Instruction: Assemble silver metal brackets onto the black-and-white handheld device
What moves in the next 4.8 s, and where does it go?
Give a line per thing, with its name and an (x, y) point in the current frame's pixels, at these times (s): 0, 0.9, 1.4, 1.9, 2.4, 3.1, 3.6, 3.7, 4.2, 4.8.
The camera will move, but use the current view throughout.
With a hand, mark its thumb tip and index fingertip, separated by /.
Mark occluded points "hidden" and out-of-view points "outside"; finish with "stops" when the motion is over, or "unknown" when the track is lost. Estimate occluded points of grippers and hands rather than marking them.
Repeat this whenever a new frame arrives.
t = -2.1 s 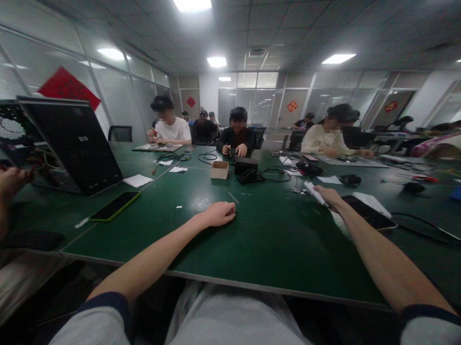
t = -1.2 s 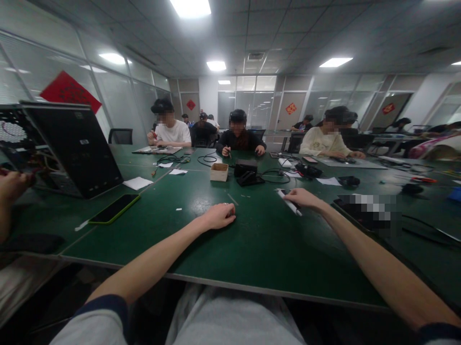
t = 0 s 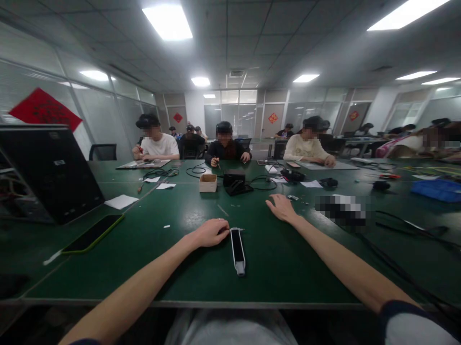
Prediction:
pile of small silver metal brackets: (290, 198) (285, 198) (279, 198) (263, 206) (255, 221) (252, 226) stops
right hand: (267, 202)/(269, 199) (279, 195)/(286, 191) (274, 198)/(277, 194) (258, 206)/(259, 199) (250, 222)/(250, 211) (250, 224)/(252, 213) (264, 220)/(261, 222) (265, 220)/(262, 222) (266, 214)/(261, 214) (245, 226)/(240, 222)

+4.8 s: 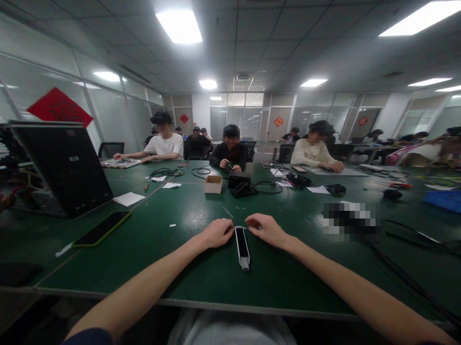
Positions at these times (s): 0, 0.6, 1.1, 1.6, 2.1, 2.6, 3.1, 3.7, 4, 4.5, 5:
right hand: (250, 229)/(245, 224) (251, 229)/(246, 225) (251, 230)/(247, 226) (250, 230)/(246, 226) (250, 230)/(246, 226) (246, 231)/(242, 229) (309, 207)/(320, 195) (327, 216)/(343, 210) (327, 216)/(343, 211) (327, 216)/(343, 210) (308, 212)/(314, 199)

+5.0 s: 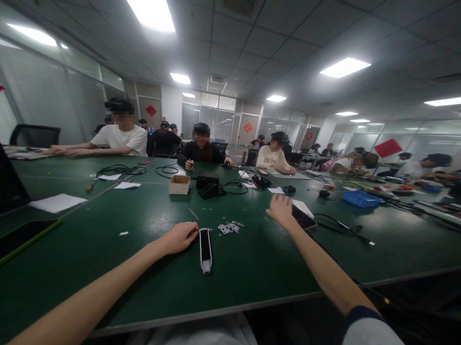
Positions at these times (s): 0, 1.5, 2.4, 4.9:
left hand: (198, 233)/(197, 237) (197, 234)/(198, 232) (197, 230)/(199, 226) (192, 235)/(193, 234)
right hand: (267, 211)/(272, 199) (218, 221)/(215, 221) (204, 224)/(203, 221) unknown

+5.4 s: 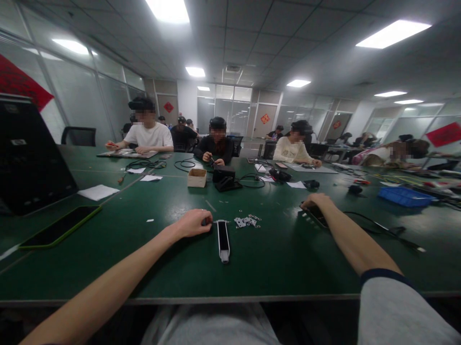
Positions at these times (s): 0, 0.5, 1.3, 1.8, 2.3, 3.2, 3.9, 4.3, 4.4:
black-and-white handheld device: (223, 241) (223, 241) (223, 241) (225, 240) (226, 241) (230, 243) (226, 243) (231, 246) (234, 246)
left hand: (210, 226)/(211, 224) (211, 227)/(211, 224) (211, 226)/(212, 224) (210, 225)/(213, 224) (211, 225)/(213, 224) (216, 222)/(218, 221) (217, 219)/(216, 218) (217, 225)/(217, 226) (217, 226)/(217, 228)

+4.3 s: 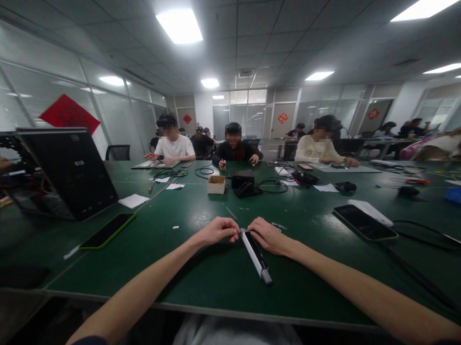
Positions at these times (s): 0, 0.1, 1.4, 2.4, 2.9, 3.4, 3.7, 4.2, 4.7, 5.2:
black-and-white handheld device: (256, 256) (258, 256) (265, 256) (262, 251) (262, 249) (263, 250) (262, 251) (263, 251) (264, 252) (254, 252)
left hand: (240, 233)/(240, 234) (239, 234)/(240, 236) (236, 247)/(244, 257) (233, 238)/(243, 244) (232, 238)/(243, 243) (233, 239)/(244, 243) (236, 240)/(241, 241) (237, 240)/(242, 242) (238, 242)/(243, 242) (240, 228)/(237, 228)

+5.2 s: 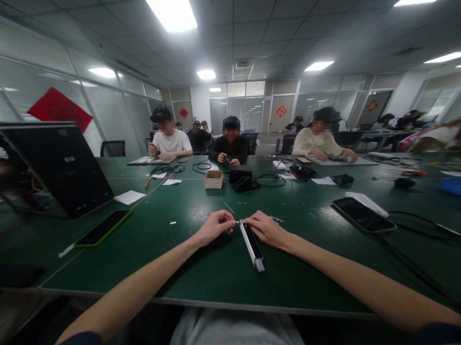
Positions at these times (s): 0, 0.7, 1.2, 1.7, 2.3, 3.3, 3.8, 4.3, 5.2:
left hand: (237, 223)/(234, 222) (234, 231)/(237, 227) stops
right hand: (250, 226)/(242, 225) (247, 227)/(242, 225) (247, 229)/(244, 226) (248, 228)/(246, 227) (249, 229)/(246, 226) (280, 216)/(274, 218) (275, 219)/(276, 221) (274, 215)/(272, 214) (253, 228)/(248, 225)

